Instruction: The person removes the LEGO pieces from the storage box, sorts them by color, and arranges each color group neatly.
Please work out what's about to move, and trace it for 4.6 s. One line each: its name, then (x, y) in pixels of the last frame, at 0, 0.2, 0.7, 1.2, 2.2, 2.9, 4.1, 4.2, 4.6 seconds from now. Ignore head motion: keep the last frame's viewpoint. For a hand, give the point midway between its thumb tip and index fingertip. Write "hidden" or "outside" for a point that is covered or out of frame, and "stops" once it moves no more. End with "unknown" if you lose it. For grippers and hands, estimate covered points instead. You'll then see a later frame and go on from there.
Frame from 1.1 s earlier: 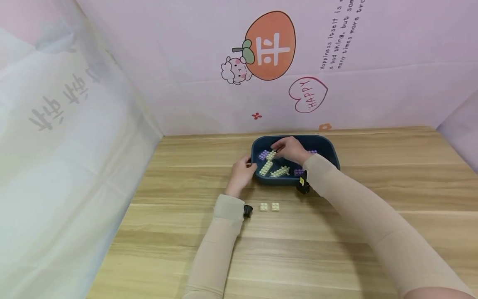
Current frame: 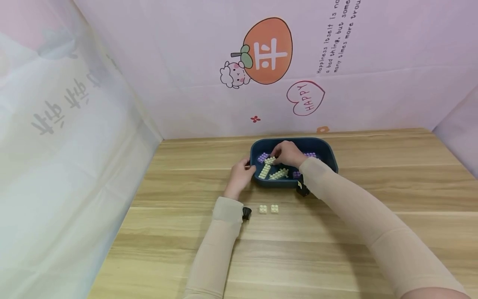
pale yellow 2x4 brick: (270, 160) (271, 160) (273, 160) (271, 157) (282, 165) (288, 189) (291, 206) stops
right hand: (276, 161) (277, 161) (279, 161) (277, 158) (289, 166) (294, 190) (298, 208) stops

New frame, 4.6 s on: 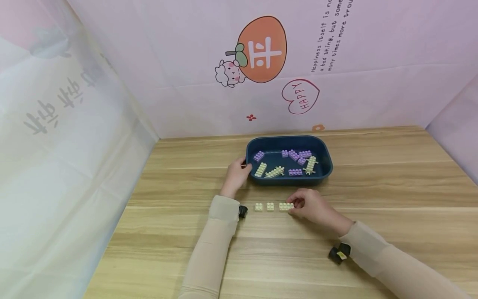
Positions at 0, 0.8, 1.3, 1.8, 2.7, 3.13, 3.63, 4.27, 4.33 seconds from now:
right hand: (293, 208) (294, 200) (292, 186) (289, 174) (282, 162) (274, 158) (278, 166) (279, 170) (279, 170)

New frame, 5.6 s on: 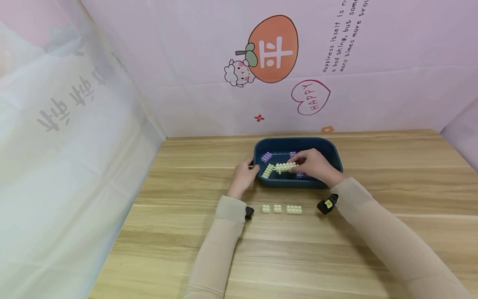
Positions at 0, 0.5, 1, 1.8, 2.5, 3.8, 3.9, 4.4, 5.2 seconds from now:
pale yellow brick with axles: (285, 167) (293, 167) (304, 171) (323, 194) (322, 206) (321, 210) stops
right hand: (293, 168) (301, 168) (312, 172) (330, 195) (330, 207) (328, 212) (328, 212) (329, 210) (323, 185)

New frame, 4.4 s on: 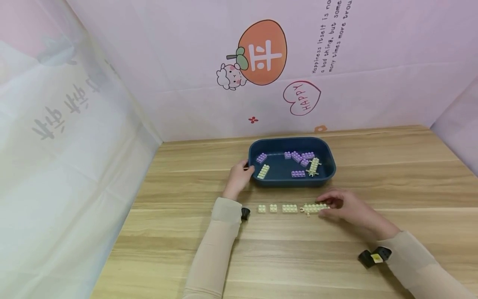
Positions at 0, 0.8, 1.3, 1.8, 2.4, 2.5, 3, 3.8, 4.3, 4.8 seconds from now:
right hand: (323, 207) (315, 183) (301, 169) (292, 160) (281, 158) (280, 159) (274, 163) (268, 167) (269, 170) (270, 173)

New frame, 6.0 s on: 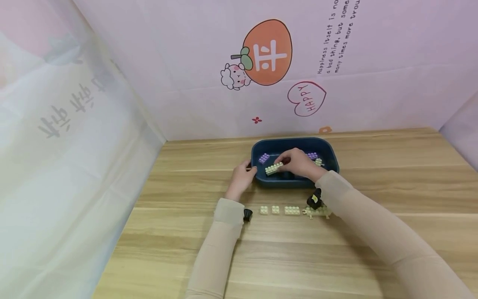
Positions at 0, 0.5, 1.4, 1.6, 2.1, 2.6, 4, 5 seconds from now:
long pale yellow brick: (274, 168) (284, 161) (332, 181) (342, 187) (354, 203) (357, 213) (352, 216) (352, 216)
right hand: (281, 167) (291, 161) (337, 180) (346, 187) (358, 202) (360, 212) (360, 204) (332, 163)

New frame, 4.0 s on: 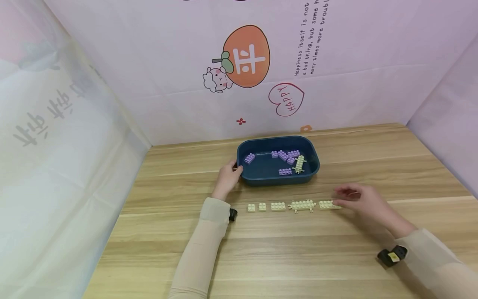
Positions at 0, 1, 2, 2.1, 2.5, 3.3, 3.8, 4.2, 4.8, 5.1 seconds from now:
pale yellow brick with axles: (300, 164) (300, 164) (300, 164) (299, 164) (296, 162) (292, 162) (292, 163) (292, 162) (289, 158) (284, 156)
right hand: (339, 196) (311, 159) (300, 159) (300, 159) (298, 160) (295, 166) (295, 166) (295, 167) (294, 159) (289, 157)

